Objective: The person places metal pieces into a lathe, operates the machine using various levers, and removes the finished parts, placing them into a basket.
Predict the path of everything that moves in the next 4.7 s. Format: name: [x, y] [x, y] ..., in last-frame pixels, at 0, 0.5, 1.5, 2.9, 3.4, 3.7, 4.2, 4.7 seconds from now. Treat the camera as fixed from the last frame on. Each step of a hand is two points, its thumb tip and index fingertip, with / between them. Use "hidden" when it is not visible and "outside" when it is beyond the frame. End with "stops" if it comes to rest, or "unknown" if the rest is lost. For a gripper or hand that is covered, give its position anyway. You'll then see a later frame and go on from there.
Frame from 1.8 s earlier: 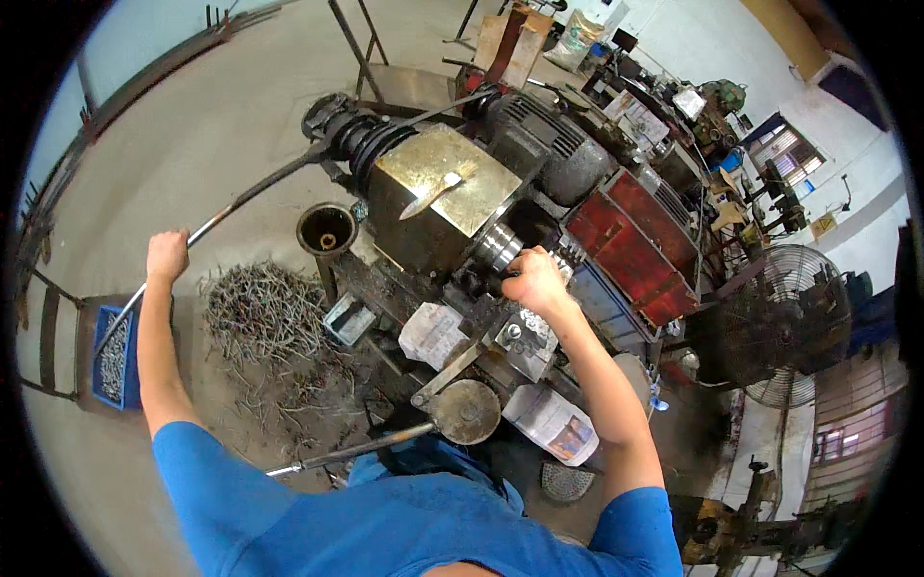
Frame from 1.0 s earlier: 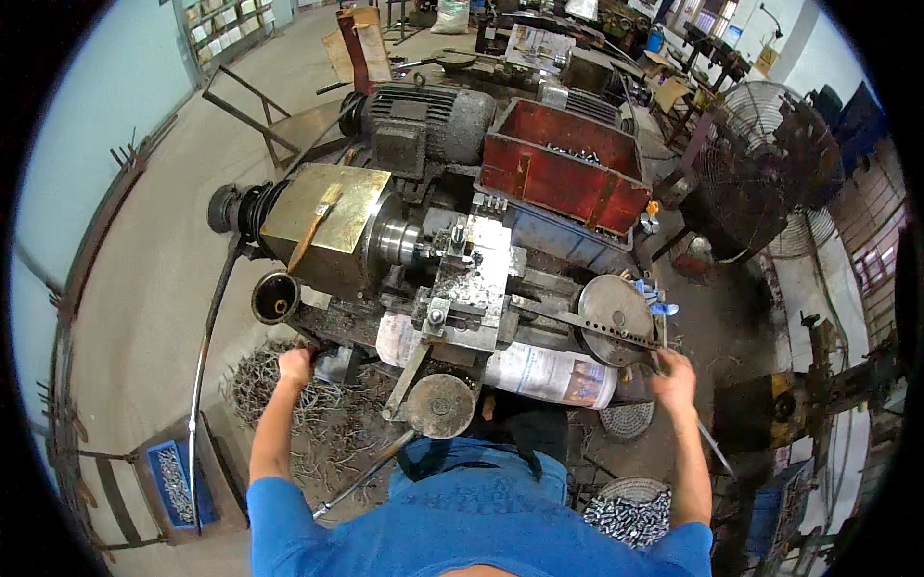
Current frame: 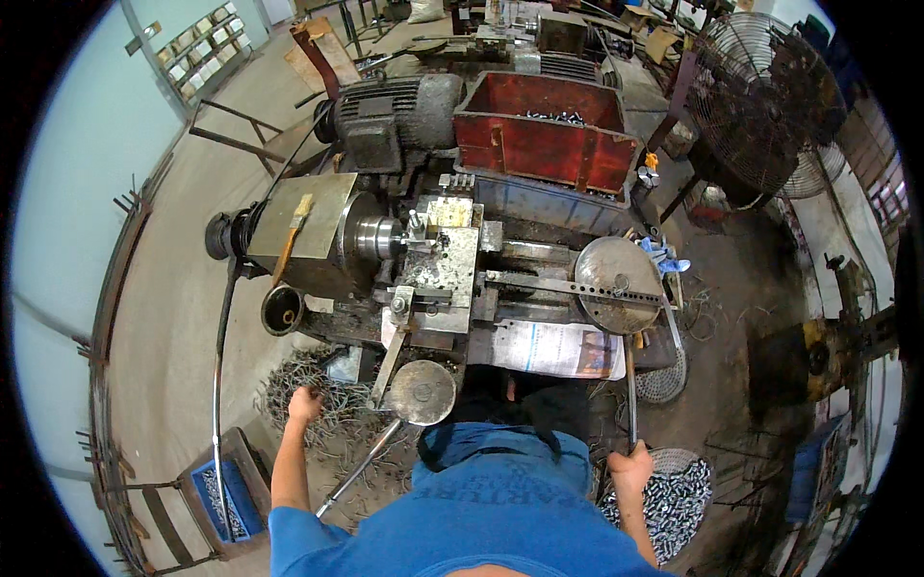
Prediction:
long curved metal lever: [218, 369] [218, 369] [218, 369] [227, 340] [232, 332] [232, 324] [239, 402] [239, 402]
straight steel feed lever with disc: [632, 411] [712, 376] stops
small metal piece: hidden hidden hidden hidden hidden [628, 473] [616, 387] [460, 372]
left hand: [322, 397]/[319, 391] [333, 365]/[321, 358] [214, 360]/[208, 359] [240, 375]/[240, 377] [241, 363]/[241, 369] [243, 364]/[242, 366] [295, 347]/[295, 330] [449, 361]/[469, 387]
right hand: [618, 455]/[628, 449] [705, 381]/[718, 363] [409, 266]/[411, 256] [688, 407]/[696, 381] [632, 476]/[638, 475] [629, 480]/[635, 477] [614, 429]/[618, 396] [499, 419]/[471, 382]

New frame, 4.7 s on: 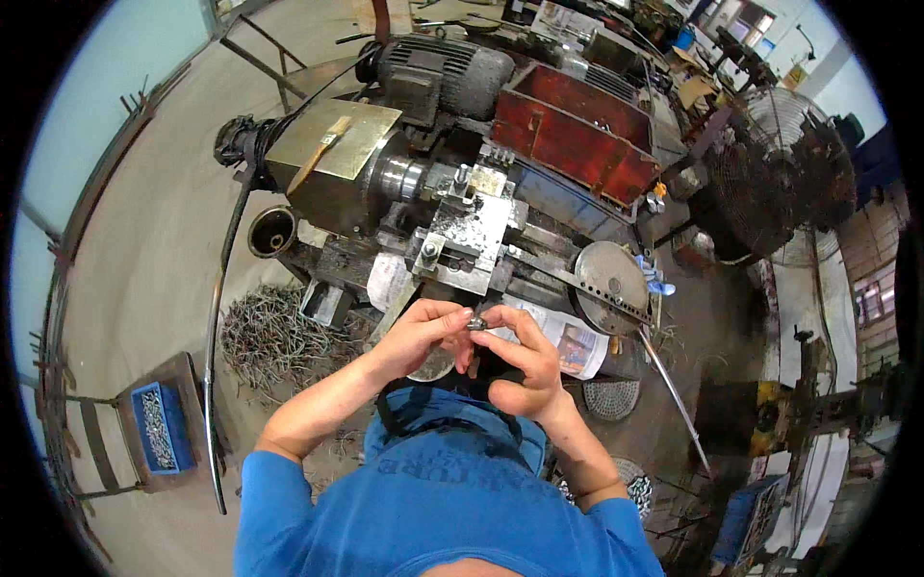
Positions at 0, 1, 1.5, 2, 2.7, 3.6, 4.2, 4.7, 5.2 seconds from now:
long curved metal lever: [214, 317] [214, 317] [223, 299] [225, 309] [188, 282] stops
straight steel feed lever with disc: [677, 401] hidden hidden hidden hidden [637, 401] [596, 408] [675, 399] [680, 398]
small metal piece: [475, 323] [438, 205] [436, 187] stops
left hand: [463, 311]/[473, 343] [315, 259]/[311, 240] [229, 339]/[215, 328] [230, 335]/[217, 333] [221, 288]/[213, 281] [275, 352]/[273, 349] [287, 342]/[286, 339] [301, 302]/[292, 291] [317, 317]/[304, 308]
right hand: [498, 380]/[483, 336] [448, 236]/[443, 220] [447, 215]/[439, 198] [442, 205]/[437, 192] [476, 235]/[463, 208] [633, 437]/[645, 432] [571, 448]/[587, 445] [667, 405]/[681, 394] [619, 328]/[630, 303]

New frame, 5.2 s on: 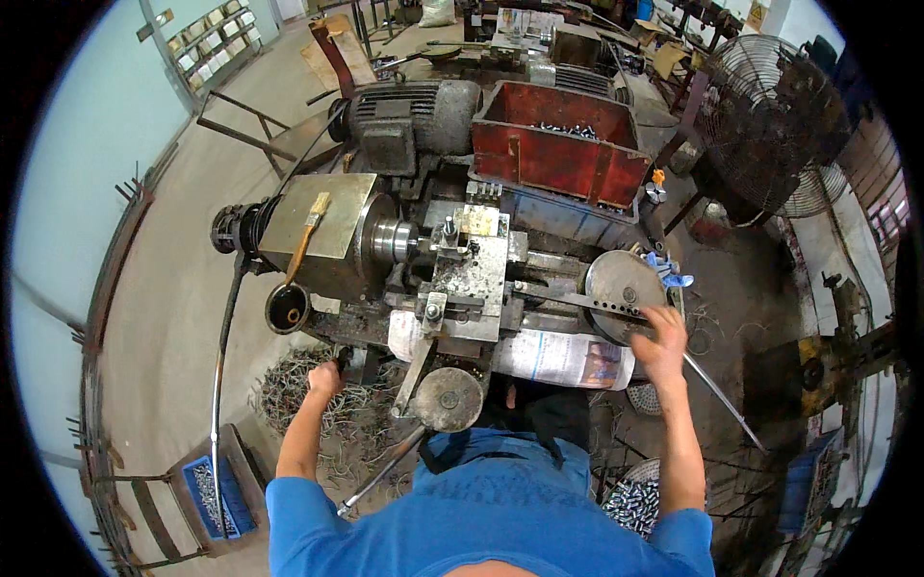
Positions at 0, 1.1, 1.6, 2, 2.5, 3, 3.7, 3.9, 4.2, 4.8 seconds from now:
long curved metal lever: [219, 361] [251, 365] [247, 351] [230, 323] [231, 324] [237, 405] [237, 405] [237, 405] [237, 405] [246, 385]
small metal piece: [420, 242] [415, 243] [599, 134] hidden hidden hidden hidden hidden hidden hidden
small metal piece: hidden hidden hidden hidden [651, 479] [645, 416] [468, 366] [450, 348] [428, 258] [424, 240]
left hand: [348, 377]/[334, 371] [260, 380]/[253, 385] [260, 371]/[260, 372] [242, 368]/[245, 365] [243, 364]/[245, 365] [277, 346]/[271, 326] [476, 358]/[465, 374] [461, 354]/[447, 359] [333, 323]/[337, 322] [262, 413]/[252, 407]
right hand: [638, 339]/[645, 311] [435, 259]/[436, 251] [599, 206]/[588, 162] [676, 439]/[679, 431] [645, 491]/[649, 486] [643, 441]/[645, 418] [496, 398]/[472, 371] [482, 388]/[459, 363] [451, 288]/[438, 272] [436, 264]/[436, 253]

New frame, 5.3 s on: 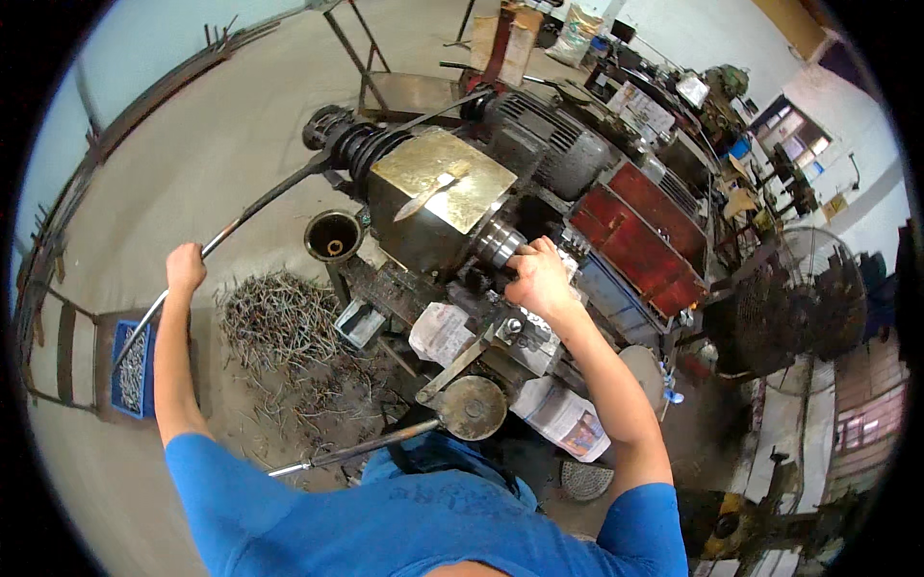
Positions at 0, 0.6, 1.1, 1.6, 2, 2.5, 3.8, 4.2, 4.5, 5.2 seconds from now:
long curved metal lever: [228, 231] [250, 256] [250, 256] [250, 256] [250, 256] [250, 256] [281, 266] [286, 257] [291, 229] [284, 221]
straight steel feed lever with disc: [665, 496] [665, 496] [619, 492] [593, 490] [608, 486] [669, 493] [675, 499] stops
lathe carriage with tool post: [534, 329] [534, 329] [520, 298] [525, 295] [519, 294] [543, 312] stops
small metal piece: [518, 260] [518, 257] [518, 257] [518, 257] [518, 257] [518, 257] [517, 254] [679, 208] hidden hidden
left hand: [201, 257]/[203, 252] [332, 315]/[336, 307] [285, 351]/[281, 346] [297, 356]/[300, 348] [302, 342]/[303, 336] [356, 319]/[340, 323] [272, 297]/[256, 288] [280, 280]/[270, 285] [266, 271]/[265, 271] [261, 258]/[259, 262]
right hand: [518, 289]/[517, 272] [645, 439]/[655, 418] [605, 522]/[616, 521] [560, 522]/[573, 521] [592, 524]/[606, 518] [637, 481]/[654, 467] [511, 282]/[519, 273] [661, 246]/[671, 208] [673, 392]/[686, 368] [554, 565]/[560, 561]

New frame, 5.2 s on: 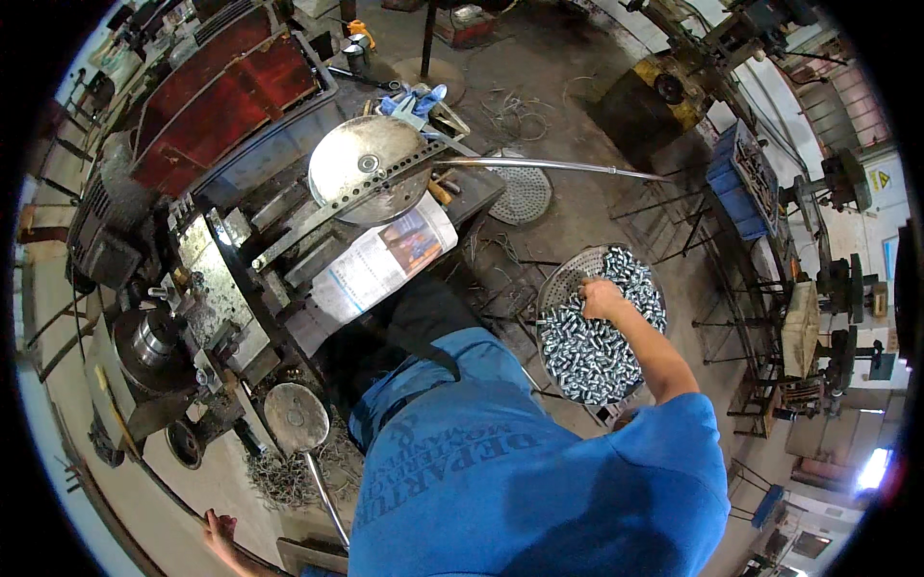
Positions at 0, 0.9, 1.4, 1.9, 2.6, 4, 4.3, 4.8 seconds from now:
long curved metal lever: [173, 496] [213, 547] [213, 547] [193, 536] [203, 531] stops
straight steel feed lever with disc: [560, 164] [560, 164] [560, 164] hidden hidden [533, 209] [503, 255] [540, 198]
lathe carriage with tool post: [219, 291] [219, 291] [219, 291] [219, 291] [219, 291] [240, 282] [221, 294] [228, 291]
small metal piece: [582, 290] [296, 330] [272, 331] [197, 269] [205, 260] [194, 299] stops
left hand: [206, 511]/[212, 510] [241, 390]/[276, 382] [223, 391]/[255, 400] [184, 510]/[185, 504] [235, 565]/[235, 566] [280, 481]/[279, 481] [285, 474]/[280, 469] [255, 462]/[248, 460]
right hand: [587, 308]/[586, 297] [313, 394]/[263, 393] [275, 411]/[237, 409] [192, 324]/[187, 313] [195, 317]/[188, 309] [564, 246]/[571, 232] [522, 315]/[534, 299] [563, 227]/[567, 198]

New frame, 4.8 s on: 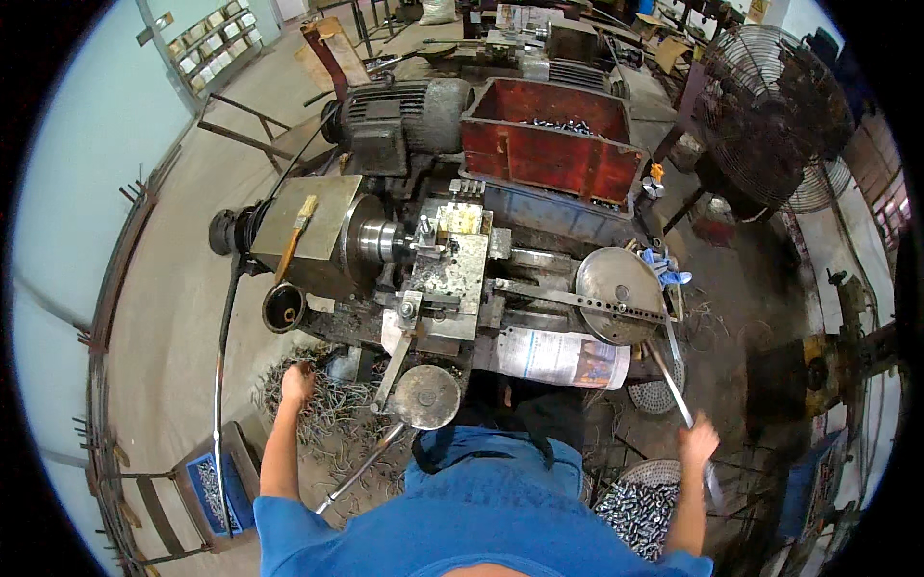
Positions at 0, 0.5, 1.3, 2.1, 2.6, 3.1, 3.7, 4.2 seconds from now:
long curved metal lever: [219, 366] [219, 366] [223, 366] [252, 341] [230, 327] [233, 317] [245, 328] [234, 405]
straight steel feed lever with disc: [680, 401] [716, 394] stops
small metal piece: [406, 242] [406, 242] [418, 233] [543, 100] hidden hidden hidden hidden
small metal piece: hidden hidden hidden hidden hidden [640, 488] [653, 452] [472, 363]
left hand: [313, 375]/[309, 367] [352, 363]/[341, 367] [230, 378]/[221, 383] [259, 366]/[253, 371] [235, 363]/[239, 362] [238, 352]/[244, 352] [246, 358]/[235, 347] [482, 368]/[469, 364]
right hand: [681, 433]/[700, 415] [679, 378]/[689, 354] [413, 268]/[413, 257] [532, 147]/[522, 115] [690, 405]/[692, 395] [633, 500]/[637, 495] [644, 469]/[656, 447] [499, 414]/[474, 380]

